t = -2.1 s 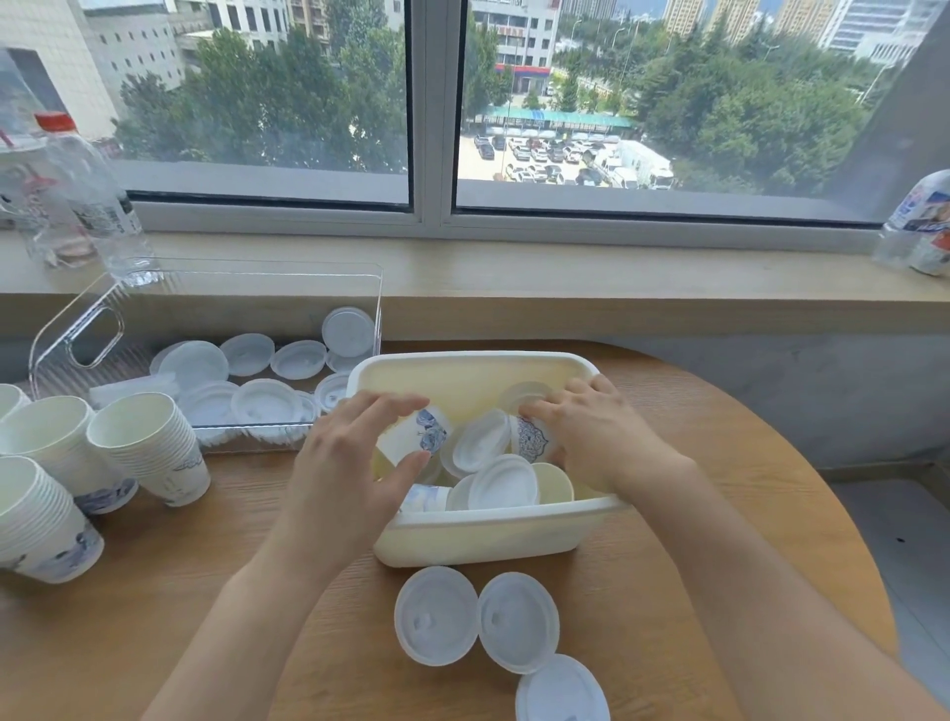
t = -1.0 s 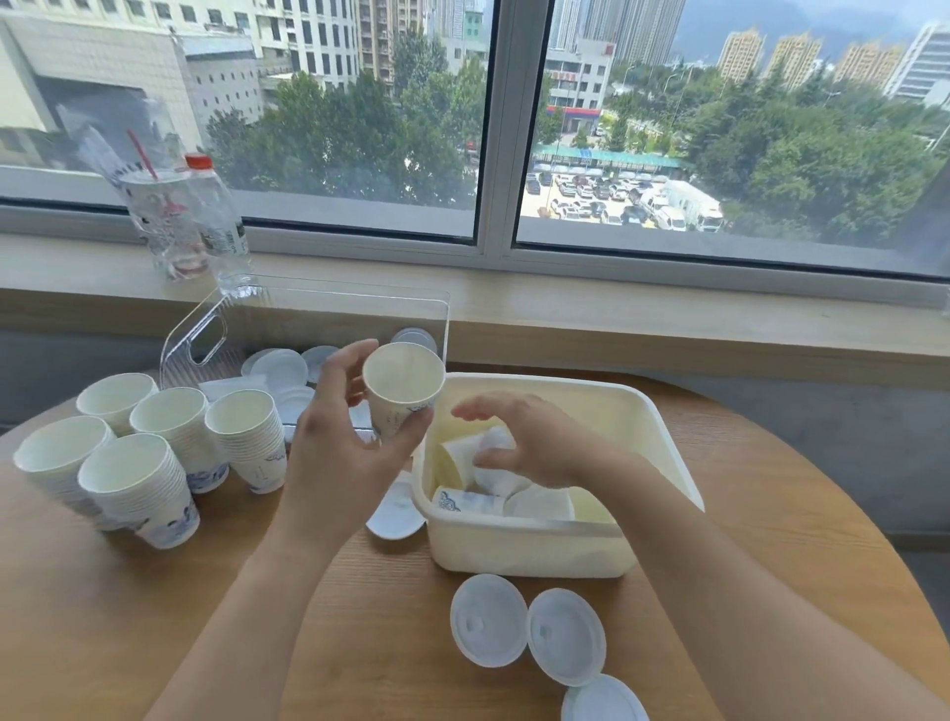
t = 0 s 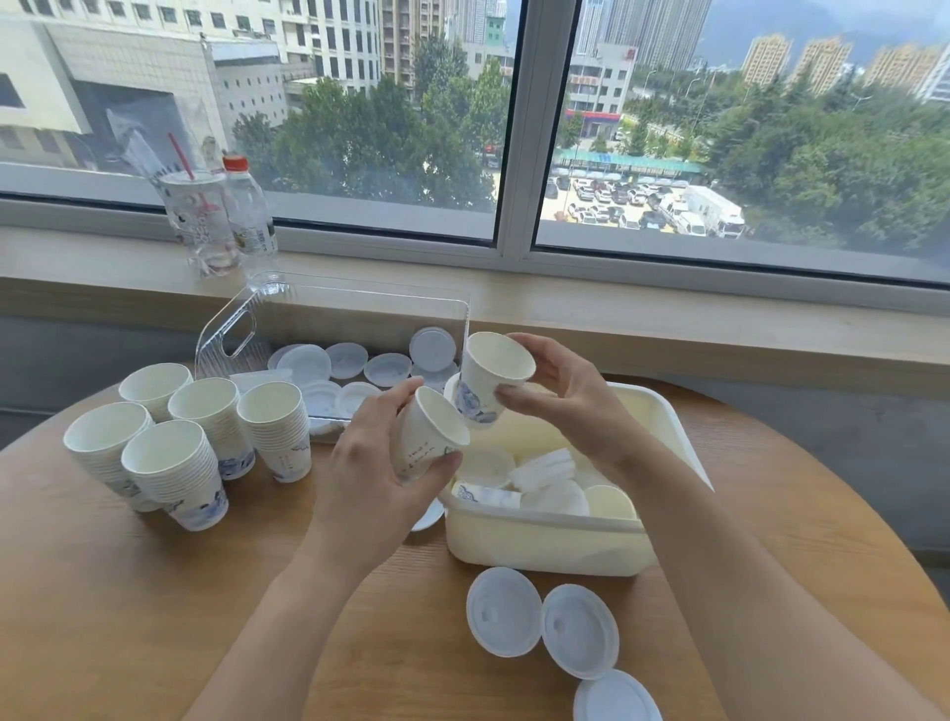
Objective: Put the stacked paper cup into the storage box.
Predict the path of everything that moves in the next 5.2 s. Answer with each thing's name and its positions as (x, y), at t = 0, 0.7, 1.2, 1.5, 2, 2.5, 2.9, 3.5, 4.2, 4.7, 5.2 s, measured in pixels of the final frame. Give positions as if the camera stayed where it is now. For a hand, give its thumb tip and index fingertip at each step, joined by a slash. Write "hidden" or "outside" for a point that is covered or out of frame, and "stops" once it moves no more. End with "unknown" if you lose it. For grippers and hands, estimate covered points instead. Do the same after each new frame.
white paper cup with blue print: (429, 433) (442, 427) (444, 424) (423, 424) (421, 435) (429, 429) (479, 409) (543, 421) (543, 453) (541, 433) (528, 438)
white paper cup with blue print: (490, 376) (487, 379) (467, 403) (441, 405) (440, 415) (449, 409) (500, 393) hidden hidden hidden hidden
white paper cup with blue print: (487, 497) (487, 497) (487, 497) (487, 497) (487, 497) (484, 481) (548, 358) (577, 398) (571, 449) (569, 426) hidden
white paper cup with blue print: (609, 502) (609, 502) (609, 502) (609, 502) (609, 502) (609, 502) (609, 502) (609, 502) (632, 523) (637, 405) (585, 412)
left hand: (453, 455)/(418, 382) (475, 447)/(443, 371) (480, 448)/(451, 362) (449, 446)/(423, 379) (446, 459)/(419, 390) (456, 452)/(429, 380) (503, 435)/(485, 356) (566, 451)/(557, 354) (563, 492)/(576, 417) (557, 474)/(568, 391) (556, 480)/(554, 376)
right hand: (497, 391)/(502, 345) (497, 390)/(504, 336) (486, 412)/(473, 379) (491, 475)/(477, 433) (513, 500)/(483, 471) (503, 500)/(485, 448) (566, 390)/(575, 321) (617, 406)/(592, 392) (620, 484)/(598, 480) (660, 375)/(643, 367) (588, 383)/(592, 377)

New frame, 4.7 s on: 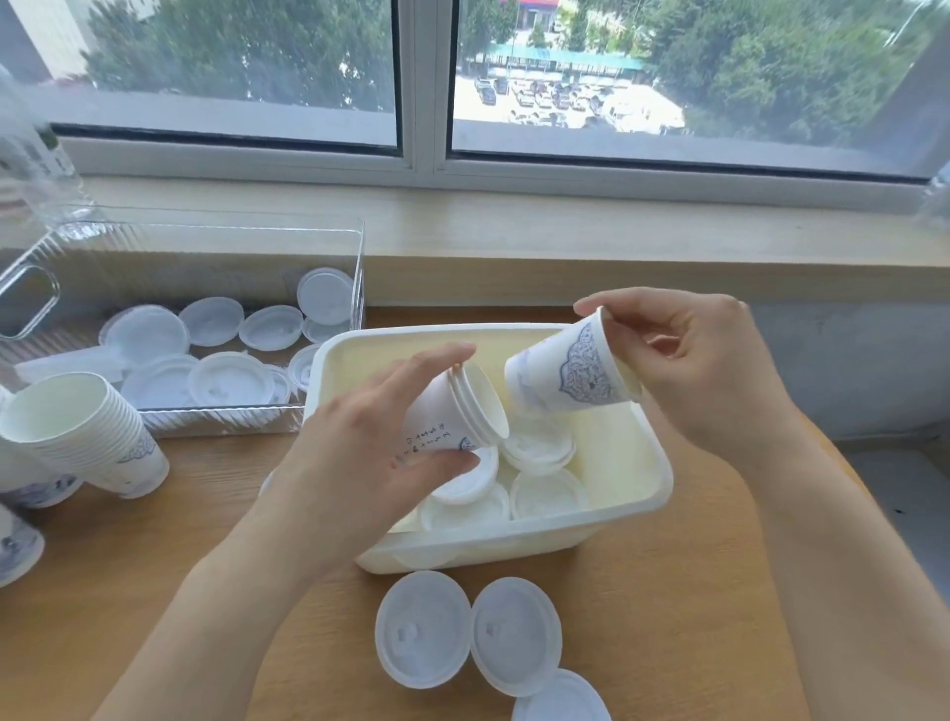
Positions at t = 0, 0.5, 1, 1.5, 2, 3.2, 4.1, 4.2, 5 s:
white paper cup with blue print: (445, 416) (409, 445) (218, 516) outside outside outside hidden hidden hidden
white paper cup with blue print: (572, 367) (490, 402) (177, 484) hidden hidden hidden hidden hidden hidden
cream plastic tub: (487, 449) (487, 449) (487, 449) (487, 449) (487, 449) (487, 449) (487, 449) (487, 449) (496, 343)
left hand: (471, 466)/(477, 354) (459, 496)/(440, 348) (273, 568)/(167, 379) outside outside outside (294, 587)/(256, 470) (344, 582)/(310, 474) (410, 418)/(384, 342)
right hand: (602, 318)/(580, 311) (499, 348)/(501, 341) (294, 412)/(268, 360) outside outside outside (364, 533)/(389, 459) (409, 534)/(437, 468) (474, 402)/(494, 374)

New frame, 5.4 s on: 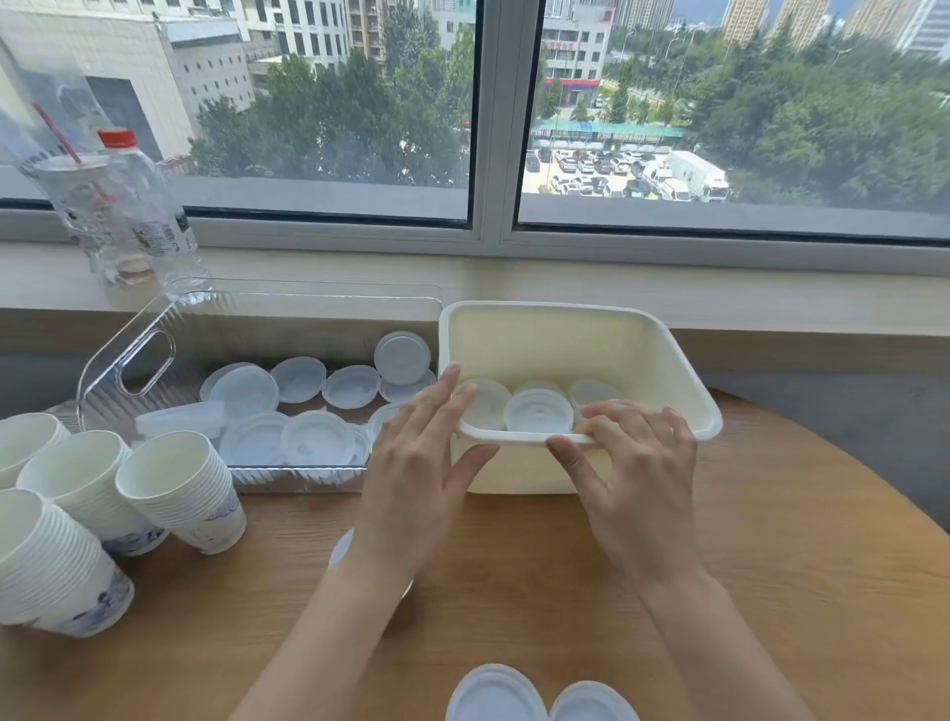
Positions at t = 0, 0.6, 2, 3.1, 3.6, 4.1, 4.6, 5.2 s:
cream plastic tub: (572, 395) (616, 414) (599, 383) stops
stack of small white lids: (181, 419) (181, 419) (181, 419) (214, 434) (215, 420) (355, 355) (351, 389) (351, 389)
pair of white plastic lids: (240, 391) (240, 391) (240, 391) (240, 391) (240, 391) (240, 391) (240, 391) (299, 398)
left hand: (492, 444)/(471, 391) (534, 440)/(514, 383) (319, 495)/(321, 451) (314, 508)/(321, 470) (316, 513)/(321, 465) stops
right hand: (557, 434)/(574, 443) (601, 443)/(615, 451) (361, 447)/(358, 436) (232, 468)/(254, 421) (273, 442)/(283, 423) (425, 374)/(419, 333) (302, 403)/(302, 361) (291, 407)/(299, 374)

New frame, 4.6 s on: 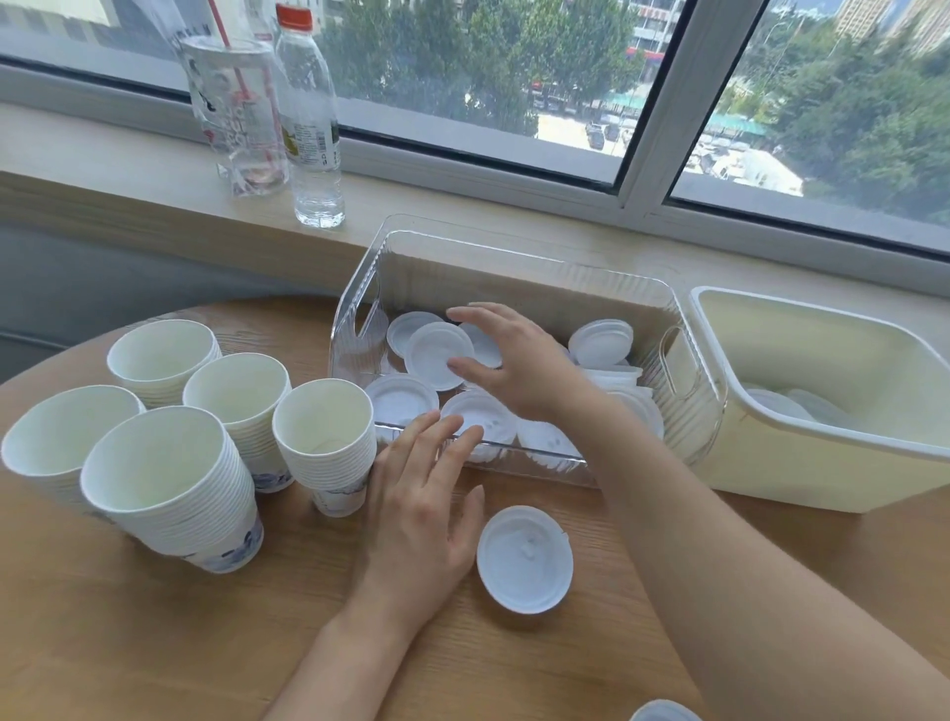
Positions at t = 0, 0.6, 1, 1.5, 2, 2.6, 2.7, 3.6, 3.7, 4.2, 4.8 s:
stack of paper cups: (328, 444) (328, 444) (328, 444) (328, 444) (328, 444) (328, 444) (328, 444) (328, 444) (328, 444) (332, 450) (366, 449)
stack of paper cups: (175, 488) (175, 488) (175, 488) (175, 488) (175, 488) (175, 488) (175, 488) (175, 488) (175, 488) (175, 488) (201, 485)
pair of white plastic lids: (432, 349) (427, 350) (465, 329) (587, 338) hidden hidden hidden hidden hidden hidden hidden
pair of white plastic lids: (439, 412) (439, 412) (439, 412) (439, 412) (422, 401) (492, 346) (539, 323) hidden hidden hidden hidden
left hand: (470, 490)/(471, 433) (469, 488)/(471, 433) (468, 488)/(468, 432) (473, 486)/(472, 432) (470, 485)/(471, 430) (473, 485)/(477, 427) (473, 485)/(474, 429) (415, 557)/(411, 488) (387, 579)/(373, 501) (339, 591)/(297, 509) (267, 530)/(146, 481)
right hand: (450, 359)/(449, 312) (420, 359)/(426, 325) (469, 329)/(467, 309) (573, 333)/(578, 294) (425, 400)/(417, 392) (493, 325)/(489, 324) (545, 301)/(540, 300) (410, 422)/(411, 366) (356, 460)/(367, 373) (315, 480)/(346, 378) (355, 470)/(396, 350)

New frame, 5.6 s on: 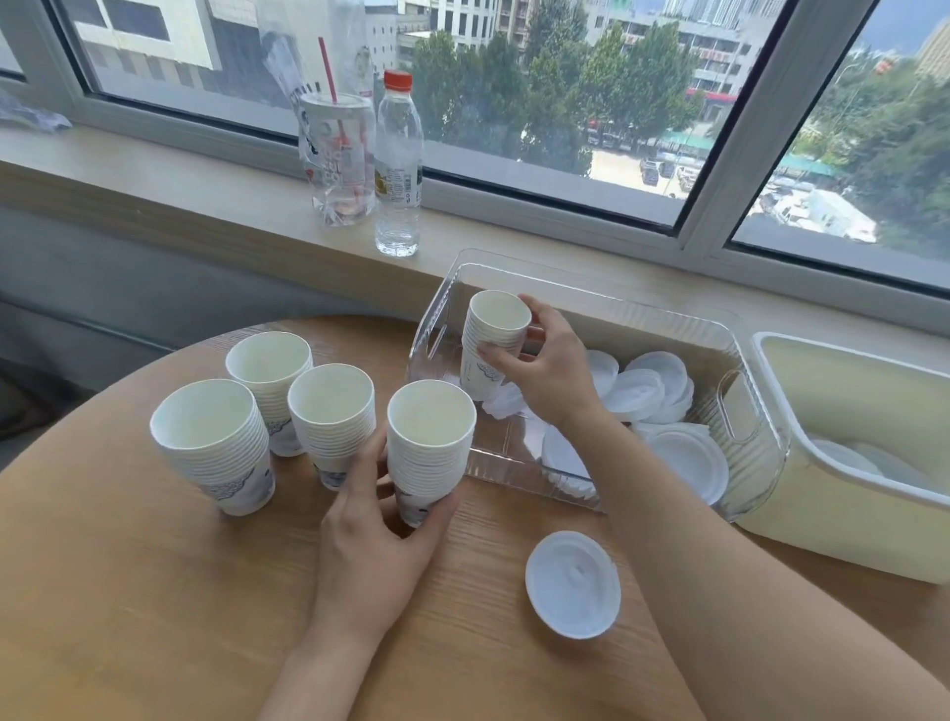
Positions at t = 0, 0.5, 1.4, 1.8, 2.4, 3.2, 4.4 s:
stack of paper cups: (491, 345) (473, 323) (452, 315) stops
stack of paper cups: (429, 450) (425, 445) (459, 430) (491, 388) (530, 324) (517, 324) (517, 324)
left hand: (456, 502)/(395, 424) (452, 501)/(398, 428) (476, 492)/(430, 433) (483, 477)/(446, 424) (470, 481)/(456, 434) (459, 483)/(444, 430) (286, 467)/(195, 411)
right hand: (482, 347)/(520, 294) (467, 327)/(505, 284) (485, 403)/(473, 363) (486, 425)/(512, 330) (510, 343)/(554, 300) (525, 322)/(586, 271) (298, 457)/(361, 346)

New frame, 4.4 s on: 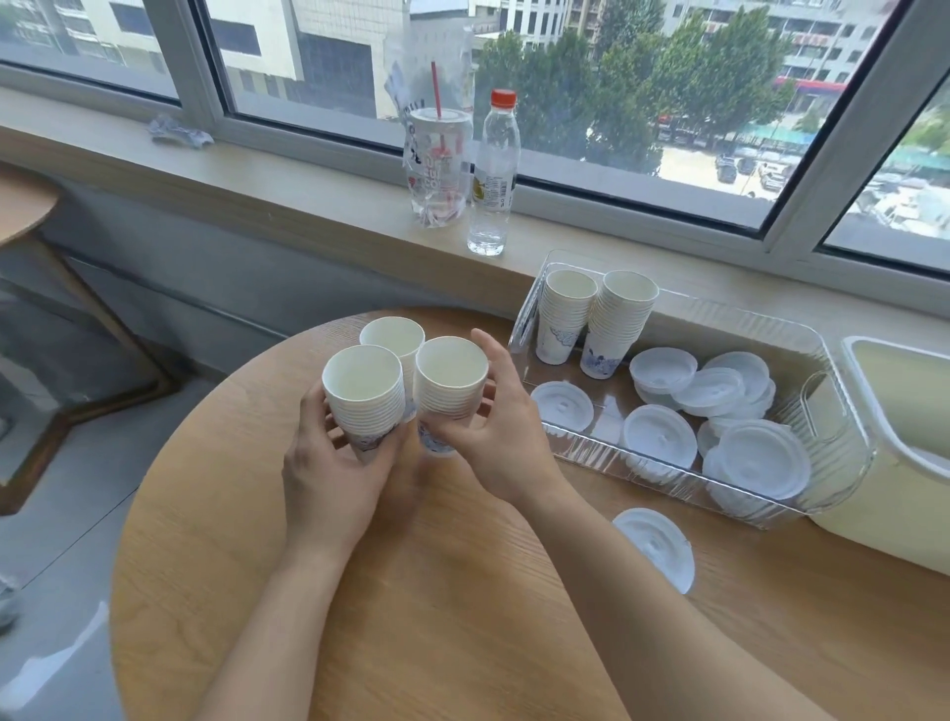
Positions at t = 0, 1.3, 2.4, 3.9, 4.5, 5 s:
stack of paper cups: (448, 391) (555, 340) stops
stack of paper cups: (365, 400) (493, 412) (623, 357) stops
stack of paper cups: (393, 345) (393, 345) (393, 345) (393, 345) (393, 367) (530, 376)
left hand: (406, 429)/(340, 378) (521, 438)/(464, 387) (550, 455)/(525, 396) (527, 450)/(517, 405) (421, 402)/(361, 358) (549, 421)/(494, 363)
right hand: (420, 420)/(471, 332) (534, 358)/(578, 310) (601, 372)/(644, 312) (596, 370)/(642, 306) (518, 431)/(524, 392) (598, 396)/(583, 384)

